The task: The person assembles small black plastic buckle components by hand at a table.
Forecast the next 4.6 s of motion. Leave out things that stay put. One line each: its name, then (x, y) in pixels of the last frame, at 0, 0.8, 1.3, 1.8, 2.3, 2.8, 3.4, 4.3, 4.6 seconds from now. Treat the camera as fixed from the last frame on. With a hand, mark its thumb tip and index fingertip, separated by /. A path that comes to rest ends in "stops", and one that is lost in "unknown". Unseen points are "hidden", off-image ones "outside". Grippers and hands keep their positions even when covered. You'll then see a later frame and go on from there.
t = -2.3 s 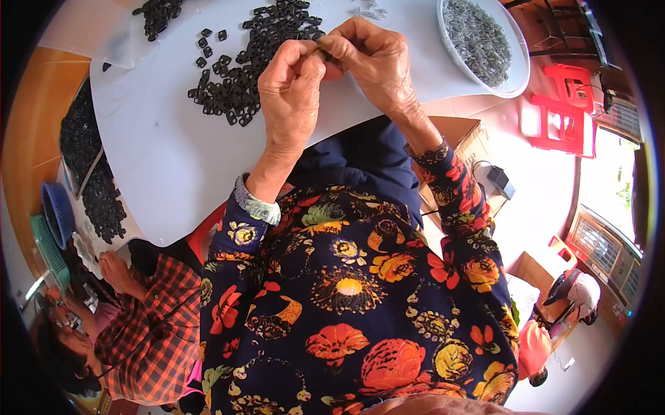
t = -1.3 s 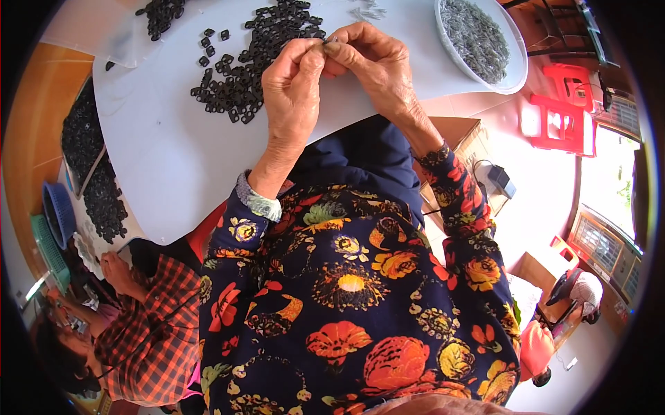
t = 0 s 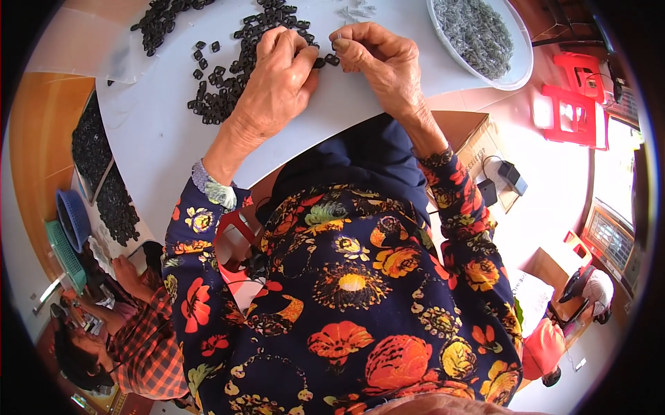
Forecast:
black plastic buckle insert: hidden (326, 48) (320, 41) (320, 40) (324, 37) (327, 38) (338, 32) (332, 35) (331, 37)
left hand: (307, 73)/(315, 55) (323, 52)/(330, 42) (323, 51)/(323, 33) (313, 41)/(314, 32) (313, 32)/(323, 23) (327, 29)/outside (333, 30)/(324, 51) (326, 31)/(322, 49) (325, 37)/(321, 51)
right hand: (338, 43)/(333, 40) (345, 43)/(339, 39) (341, 44)/(334, 40) (339, 47)/(338, 38) (332, 53)/(334, 32) (332, 56)/(331, 31) (340, 45)/(340, 23) stops

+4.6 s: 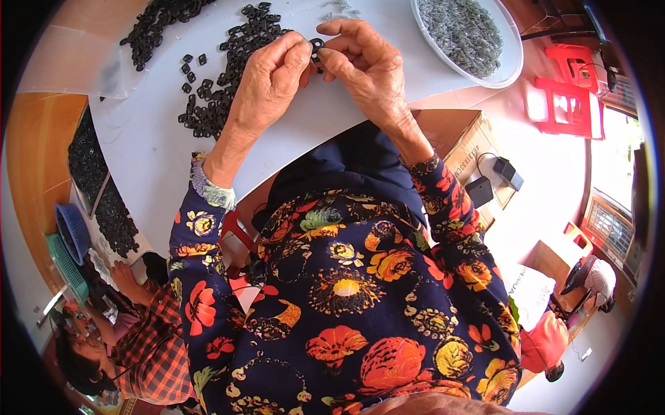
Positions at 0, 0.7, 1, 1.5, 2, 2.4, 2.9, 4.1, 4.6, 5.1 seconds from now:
black plastic buckle insert: (316, 45) (313, 51) (313, 59) (316, 59) (318, 61) (316, 62) (314, 60) hidden hidden hidden
left hand: (310, 45)/(307, 59) (301, 49)/(294, 61) (303, 53)/(298, 62) (308, 55)/(299, 65) (308, 55)/(303, 67) (305, 53)/(299, 67) (305, 54)/(301, 65) (180, 11)/(181, 3) outside (214, 45)/(214, 33)
right hand: (326, 56)/(323, 32) (302, 77)/(310, 45) (304, 81)/(312, 55) (306, 80)/(316, 57) (309, 78)/(318, 58) (307, 83)/(318, 62) (309, 77)/(312, 63) (342, 47)/(341, 43) (347, 53)/(346, 48) (344, 52)/(343, 47)

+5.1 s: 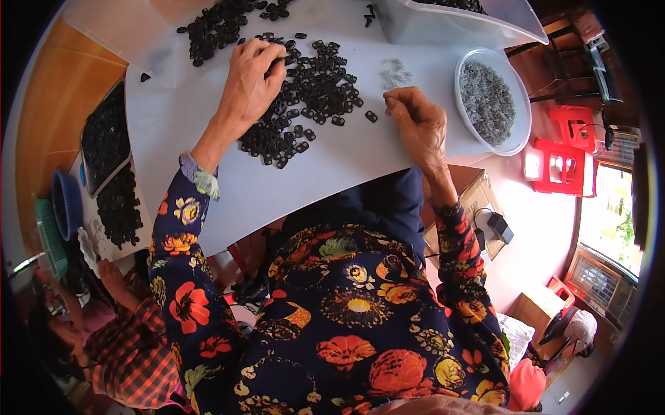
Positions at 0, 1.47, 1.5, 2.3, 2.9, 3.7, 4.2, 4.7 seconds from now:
black plastic buckle frame: hidden (373, 73) (373, 73) (373, 72) (380, 97) (369, 139) (372, 140) (363, 128)
left hand: (278, 65)/(282, 54) (296, 40)/(289, 41) (297, 38)/(291, 40) (366, 70)/(358, 69) (375, 101)/(379, 102) (365, 140)/(365, 147) (368, 142)/(371, 147) (356, 129)/(361, 134)
right hand: (390, 103)/(389, 99) (387, 102)/(387, 95) (388, 101)/(387, 95) (383, 105)/(384, 97) (383, 102)/(384, 96) (391, 79)/(389, 73) (386, 81)/(384, 82) (380, 92)/(377, 86)

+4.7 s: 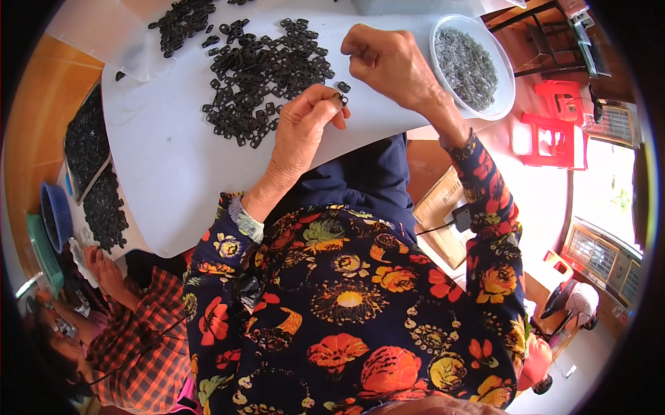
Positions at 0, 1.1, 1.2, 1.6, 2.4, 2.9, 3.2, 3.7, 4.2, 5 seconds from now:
black plastic buckle frame: (342, 100) (348, 99) (349, 98) (347, 95) (344, 87) (339, 82) (344, 82) (349, 81) (351, 73) (356, 71)
black plastic buckle insert: hidden hidden hidden hidden hidden hidden hidden hidden (329, 66) (345, 67)
left hand: (335, 101)/(341, 107) (340, 100)/(343, 109) (342, 101)/(345, 109) (343, 99)/(347, 106) (339, 91)/(344, 95) (338, 86)/(342, 93) (238, 54)/(247, 41) (246, 52)/(245, 51) (321, 72)/(332, 51) (339, 69)/(339, 63)
right hand: (359, 62)/(356, 56) (361, 90)/(351, 74) (361, 92)/(350, 74) (359, 92)/(349, 81) (349, 75)/(346, 83) (347, 77)/(347, 79) (351, 79)/(350, 78) (352, 81)/(349, 80) (356, 69)/(347, 70) (368, 68)/(356, 65)

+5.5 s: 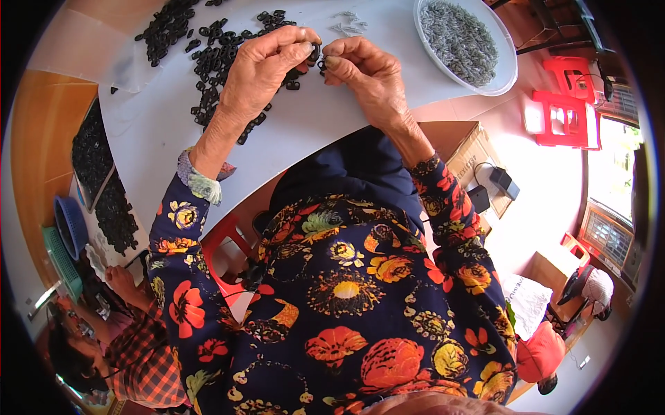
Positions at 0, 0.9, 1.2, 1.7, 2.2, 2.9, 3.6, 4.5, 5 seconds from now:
black plastic buckle insert: (314, 53) (326, 48) (325, 51) (319, 58) (323, 68) (324, 61) hidden hidden hidden
left hand: (306, 44)/(315, 41) (312, 37)/(312, 48) (318, 50)/(316, 61) (311, 55)/(307, 64) (313, 65)/(311, 72) (313, 55)/(311, 69) (331, 102)/(328, 125) (351, 99)/(343, 118) (351, 95)/(344, 114)
right hand: (329, 63)/(326, 55) (334, 57)/(337, 45) (331, 61)/(333, 43) (315, 80)/(319, 53) (317, 84)/(322, 62) (322, 75)/(324, 58) (314, 8)/(310, 4) (244, 63)/(237, 58) (255, 53)/(248, 50)

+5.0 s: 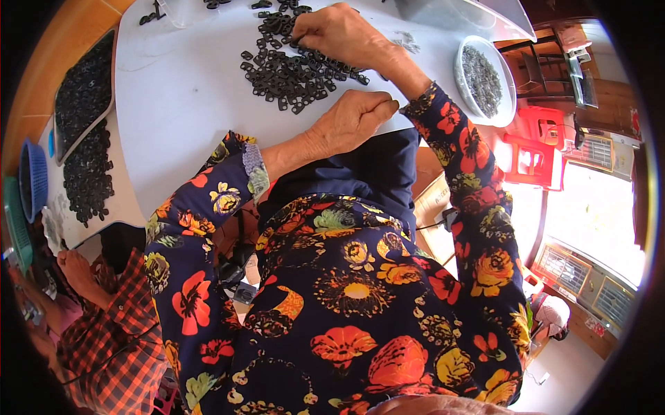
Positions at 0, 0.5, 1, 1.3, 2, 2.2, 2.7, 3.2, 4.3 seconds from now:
black plastic buckle frame: (363, 79) (363, 79) (363, 79) (363, 79) (363, 79) (360, 77) (363, 55) (361, 58) (355, 84)
small black plastic buckle piece: (295, 43) (316, 44) (347, 23) (397, 54) hidden hidden hidden hidden hidden
black plastic buckle insert: hidden hidden hidden hidden (311, 31) (323, 36) (349, 48) (368, 52) (359, 78)
left hand: (394, 104)/(377, 120) (393, 110)/(375, 126) (383, 106)/(373, 111) (305, 30)/(313, 25) (308, 35)/(306, 38) (318, 30)/(322, 37) (346, 48)/(348, 50) (367, 64)/(361, 63) (354, 78)/(361, 82)
right hand: (306, 37)/(298, 31) (314, 43)/(314, 39) (360, 29)/(353, 20) (400, 61)/(398, 47) (388, 78)/(389, 69) (377, 78)/(374, 69) (375, 65)/(371, 49) (379, 62)/(373, 55) (402, 31)/(400, 32)

